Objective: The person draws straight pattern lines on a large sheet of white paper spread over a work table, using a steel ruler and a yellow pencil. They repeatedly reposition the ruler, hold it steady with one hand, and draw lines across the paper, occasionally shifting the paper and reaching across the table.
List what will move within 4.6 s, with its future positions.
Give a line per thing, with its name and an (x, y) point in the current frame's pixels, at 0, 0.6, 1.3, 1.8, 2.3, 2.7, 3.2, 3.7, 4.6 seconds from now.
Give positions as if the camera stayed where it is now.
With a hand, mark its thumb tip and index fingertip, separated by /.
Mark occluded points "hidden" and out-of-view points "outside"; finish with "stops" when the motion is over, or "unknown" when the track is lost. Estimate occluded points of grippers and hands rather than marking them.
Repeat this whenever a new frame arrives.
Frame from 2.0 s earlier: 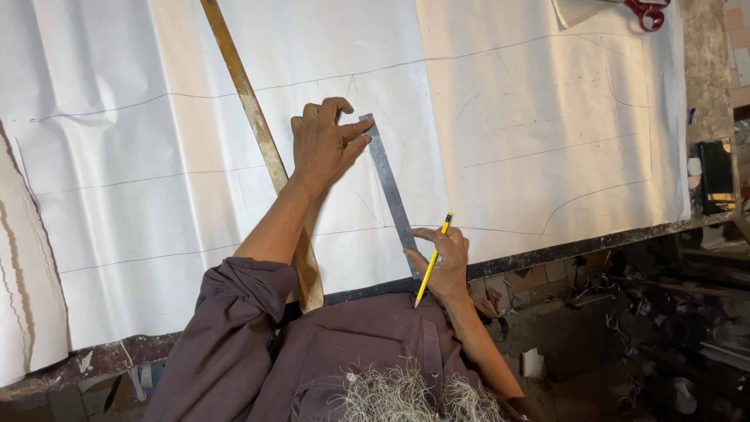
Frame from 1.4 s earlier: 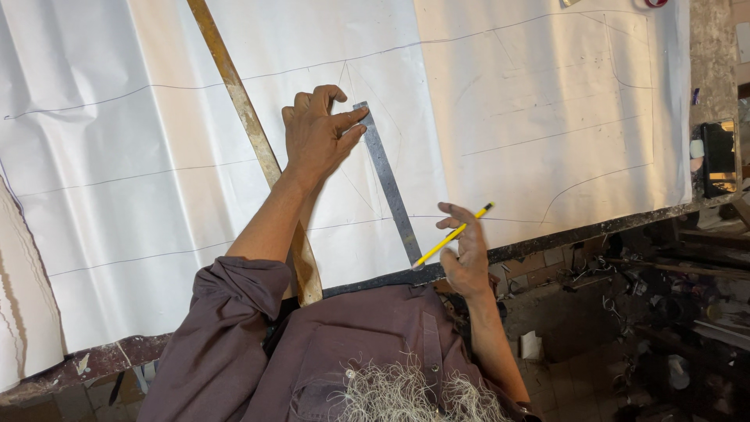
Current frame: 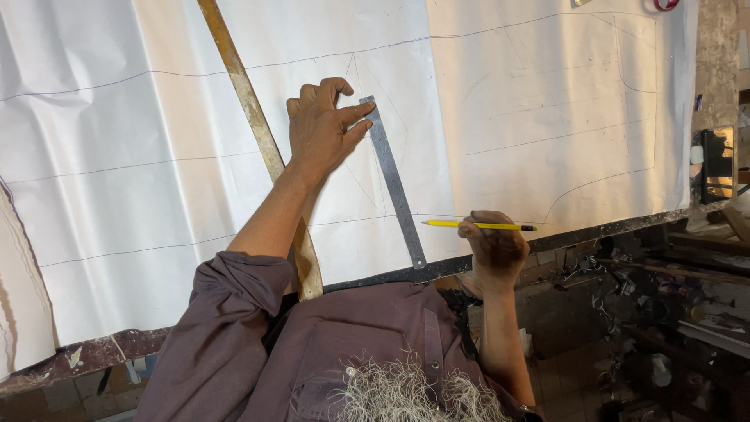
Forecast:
steel ruler: (393, 182) (391, 184) (385, 183) (386, 181) (383, 181) (382, 181) (381, 183) (345, 193) (352, 198)
yellow pencil: (478, 225) (422, 228) (416, 222) (405, 195) (395, 178) (413, 221) (429, 248) (399, 267) (412, 263)
left hand: (371, 127)/(372, 111) (367, 127)/(368, 110) (366, 128)/(367, 111) (366, 125)/(366, 109) (367, 130)/(364, 111) (372, 141)/(363, 112) (368, 139)/(360, 110) (356, 204)/(342, 135) (351, 215)/(345, 141)
right hand: (467, 224)/(475, 213) (397, 238)/(408, 224) (403, 214)/(400, 198) (388, 176)/(387, 164) (380, 162)/(376, 150) (396, 203)/(391, 197) (408, 228)/(402, 222) (377, 262)/(378, 243) (388, 256)/(392, 239)

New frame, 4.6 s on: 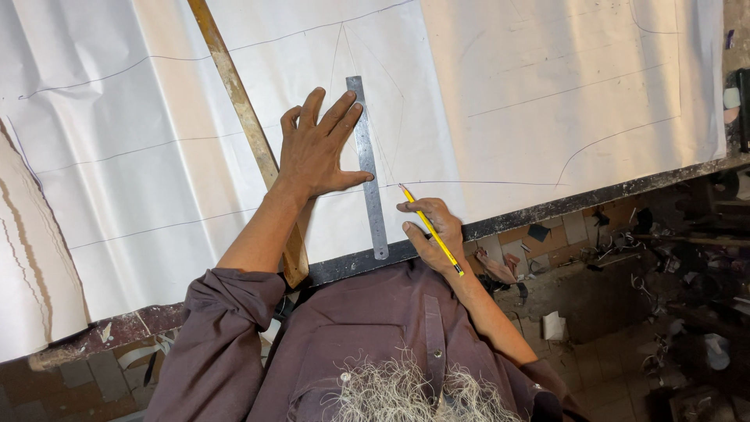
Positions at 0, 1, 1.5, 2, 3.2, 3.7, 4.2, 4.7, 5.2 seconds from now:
yellow pencil: (431, 229) (433, 229) (434, 230) (443, 224) (429, 221) (428, 218) (445, 220) stops
left hand: (367, 185)/(356, 110) (368, 190)/(355, 114) (371, 191)/(357, 115) (370, 191)/(357, 114) (386, 186)/(357, 117) (384, 184)/(357, 117) (378, 184)/(352, 114) (363, 188)/(353, 112) (363, 190)/(353, 112)
right hand: (406, 224)/(410, 206) (408, 224)/(410, 207) (409, 223)/(411, 207) (427, 209)/(420, 193) (409, 203)/(408, 194) (406, 201)/(405, 192) (421, 200)/(422, 193) stops

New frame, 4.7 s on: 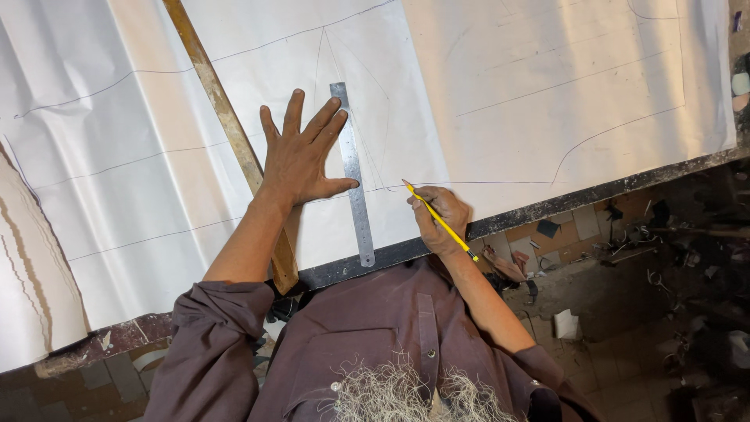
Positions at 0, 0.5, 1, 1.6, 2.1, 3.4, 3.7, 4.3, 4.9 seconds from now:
steel ruler: (353, 173) (351, 175) (351, 175) (348, 175) (349, 175) (353, 174) (352, 174) (352, 175) (335, 113)
yellow pencil: (441, 220) (438, 222) (436, 224) (433, 225) (434, 226) (400, 200) (402, 193) (431, 211) (475, 198)
left hand: (355, 192)/(341, 115) (355, 193)/(341, 115) (356, 195)/(340, 118) (354, 197)/(337, 119) (355, 197)/(338, 119) (357, 193)/(339, 115) (356, 194)/(339, 116) (355, 192)/(337, 115) (344, 123)/(304, 49)
right hand: (417, 198)/(418, 192) (414, 199)/(415, 194) (413, 201)/(413, 194) (410, 202)/(410, 195) (411, 203)/(411, 196) (371, 181)/(369, 175) (371, 182)/(369, 177) (402, 190)/(399, 180) (453, 176)/(448, 165)

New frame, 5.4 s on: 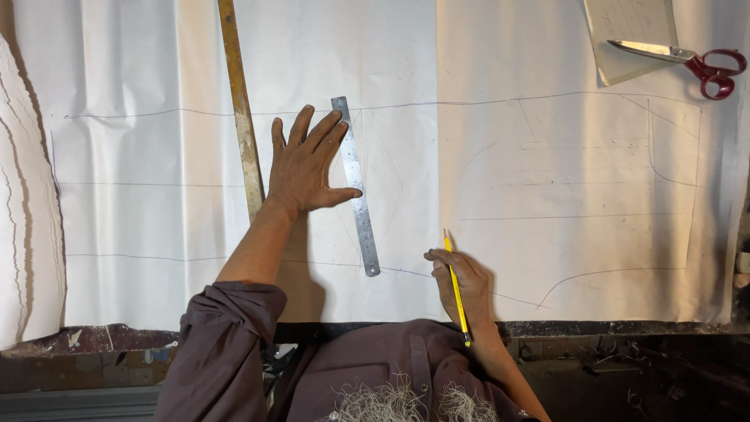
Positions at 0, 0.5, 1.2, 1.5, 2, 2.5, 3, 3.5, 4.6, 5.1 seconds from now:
steel ruler: (355, 185) (357, 184) (357, 182) (357, 183) (356, 183) (362, 190) (375, 179) (374, 175) (375, 180) (377, 181)
yellow pencil: (457, 287) (431, 211) (386, 135) (386, 140) (397, 202) (418, 204) (404, 166) stops
left hand: (358, 198)/(342, 126) (359, 199)/(343, 126) (362, 201)/(345, 125) (361, 202)/(345, 125) (360, 200)/(343, 125) (366, 201)/(364, 131) (377, 234)/(364, 205) (370, 231)/(363, 202) (380, 230)/(370, 202) (378, 230)/(369, 201)
right hand: (436, 260)/(433, 251) (405, 188)/(404, 182) (361, 122)/(359, 114) (364, 131)/(362, 124) (376, 191)/(373, 184) (400, 195)/(393, 173) (375, 173)/(378, 135) (375, 173)/(380, 124) (380, 168)/(379, 129) (381, 168)/(380, 125)

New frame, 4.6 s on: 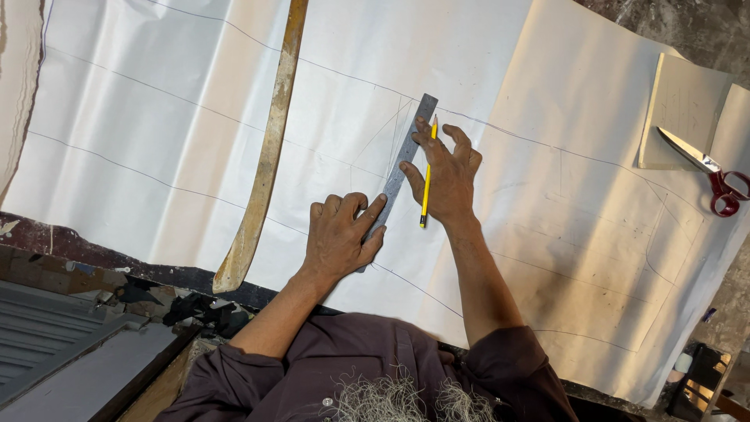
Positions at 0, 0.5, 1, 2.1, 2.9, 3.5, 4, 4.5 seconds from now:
steel ruler: (395, 178) (396, 179) (397, 177) (397, 180) (398, 178) (399, 179) (398, 179) (325, 214)
yellow pencil: (429, 171) (430, 170) (429, 171) (455, 176) (421, 152) (459, 93) (457, 115) (497, 319)
left hand: (382, 229)/(383, 198) (380, 229)/(382, 196) (387, 214)/(391, 187) (387, 214)/(394, 185) (387, 216)/(393, 185) (387, 216)/(393, 183) (387, 214)/(392, 184) (331, 248)/(324, 218)
right hand: (403, 167)/(418, 129) (403, 167)/(420, 125) (403, 168)/(419, 133) (424, 148)/(425, 126) (393, 159)/(398, 162) (418, 96)/(419, 103) (417, 105)/(417, 111) (484, 287)/(492, 276)

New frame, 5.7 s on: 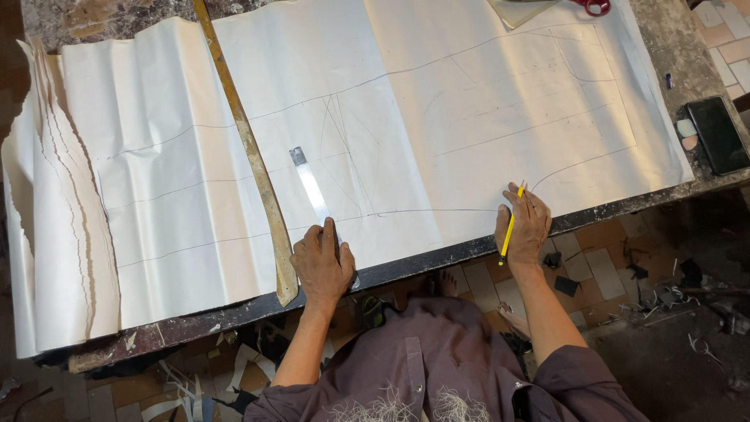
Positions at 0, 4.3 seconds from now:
yellow pencil: (512, 224) outside
left hand: (345, 245)/(328, 218) (417, 221)/(409, 224)
right hand: (499, 196)/(503, 183) outside

